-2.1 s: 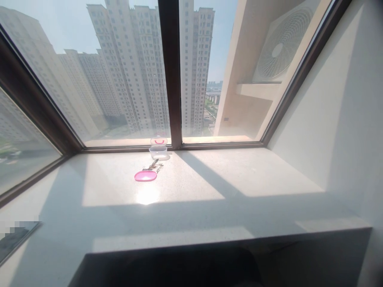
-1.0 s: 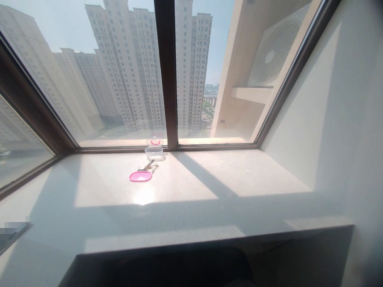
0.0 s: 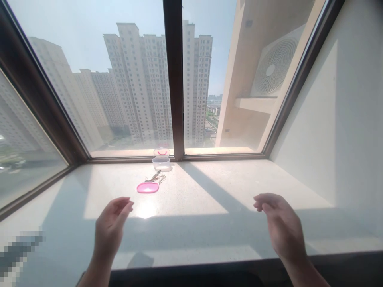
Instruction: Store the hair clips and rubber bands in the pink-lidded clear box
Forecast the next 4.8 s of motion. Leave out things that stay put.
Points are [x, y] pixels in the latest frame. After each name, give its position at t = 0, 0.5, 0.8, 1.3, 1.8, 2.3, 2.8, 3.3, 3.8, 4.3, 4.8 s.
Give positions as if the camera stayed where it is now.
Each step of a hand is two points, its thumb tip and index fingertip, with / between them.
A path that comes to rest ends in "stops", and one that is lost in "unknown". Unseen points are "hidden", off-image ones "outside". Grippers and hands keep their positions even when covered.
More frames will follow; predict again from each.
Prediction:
clear plastic box with pink handle: [161, 162] [161, 162] [161, 162] [161, 162] [161, 162] [161, 162] [163, 160] [195, 170] stops
left hand: [128, 205]/[126, 202] [157, 174]/[152, 172] [159, 177]/[151, 172] [150, 174]/[147, 175] [146, 173]/[145, 175] [153, 170]/[151, 167] [159, 164]/[162, 166] [188, 179]/[191, 179] [194, 182]/[196, 176] [194, 179]/[195, 172] [196, 179]/[197, 169]
right hand: [268, 204]/[262, 194] [195, 181]/[195, 182] [191, 185]/[191, 186] [191, 179]/[191, 181] [192, 182]/[193, 183] [191, 181]/[191, 181] [192, 178]/[192, 179] [210, 175]/[210, 174] [206, 179]/[207, 175] [204, 180]/[207, 170] unknown

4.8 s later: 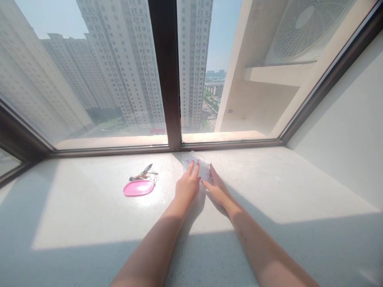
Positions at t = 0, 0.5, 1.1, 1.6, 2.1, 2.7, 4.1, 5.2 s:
pink oval tray: [138, 188] [138, 188] [145, 186] [176, 209] [180, 228] stops
bunch of assorted hair clips and rubber bands: [144, 175] [144, 175] [149, 171] [175, 191] [180, 204] [175, 208] [176, 220] [176, 220]
left hand: [198, 178]/[199, 164] [199, 178]/[197, 162] [150, 174]/[149, 164] [180, 193]/[180, 183] [179, 204]/[183, 198] [176, 195]/[176, 192] [162, 208]/[166, 206] [163, 198]/[170, 198]

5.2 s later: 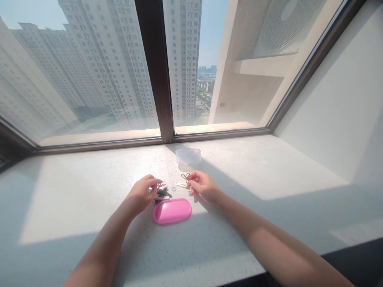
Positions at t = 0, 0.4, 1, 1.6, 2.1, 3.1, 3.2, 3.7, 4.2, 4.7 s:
bow-shaped metal hair clip: hidden [168, 182] [171, 174] [179, 181] [181, 181] [173, 175] [174, 175] [172, 174] [172, 175] [168, 177]
left hand: [157, 186]/[164, 186] [165, 186]/[171, 185] [175, 177]/[169, 169] [178, 180]/[175, 181] [183, 187]/[182, 193] [177, 179]/[179, 178] [178, 179]/[179, 178] [177, 179]/[178, 183] stops
right hand: [187, 182]/[189, 181] [185, 185]/[186, 185] [186, 182]/[186, 181] [183, 188]/[184, 186] [187, 180]/[186, 180] [184, 185]/[182, 185] [184, 184]/[181, 187] [185, 182]/[183, 188] [185, 183]/[182, 185] [186, 183]/[184, 185]

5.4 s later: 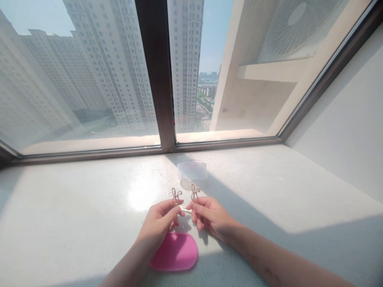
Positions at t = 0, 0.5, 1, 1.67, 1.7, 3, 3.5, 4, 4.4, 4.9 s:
left hand: [183, 206]/[183, 203] [184, 205]/[184, 204] [183, 206]/[184, 206] [184, 207]/[185, 209] stops

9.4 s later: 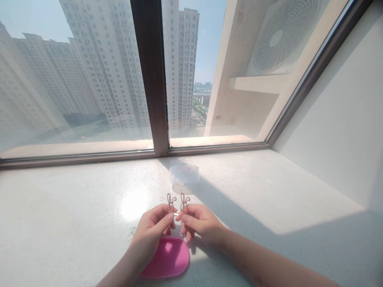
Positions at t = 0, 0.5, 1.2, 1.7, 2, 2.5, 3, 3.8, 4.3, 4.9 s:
bow-shaped metal hair clip: [184, 202] [184, 202] [182, 201] [181, 204] [180, 208] [180, 211] [181, 213] [188, 199] [188, 194] [204, 179]
bow-shaped metal hair clip: [171, 202] [170, 202] [170, 201] [171, 203] [172, 205] [176, 209] [178, 212] [184, 203] [187, 195] [202, 179]
left hand: [176, 213]/[177, 219] [176, 213]/[178, 216] [174, 209]/[175, 220] [172, 206]/[174, 223] [173, 208]/[174, 226] [176, 215]/[181, 230] [180, 217]/[183, 233] [169, 206]/[175, 210] [162, 176]/[163, 174] [176, 189]/[177, 184]
right hand: [179, 218]/[178, 222] [181, 216]/[178, 221] [181, 214]/[177, 222] [180, 219]/[176, 224] [178, 223]/[176, 227] [179, 225]/[174, 231] [178, 223]/[179, 238] [190, 202]/[189, 206] [189, 198]/[192, 200] [203, 182]/[204, 182]

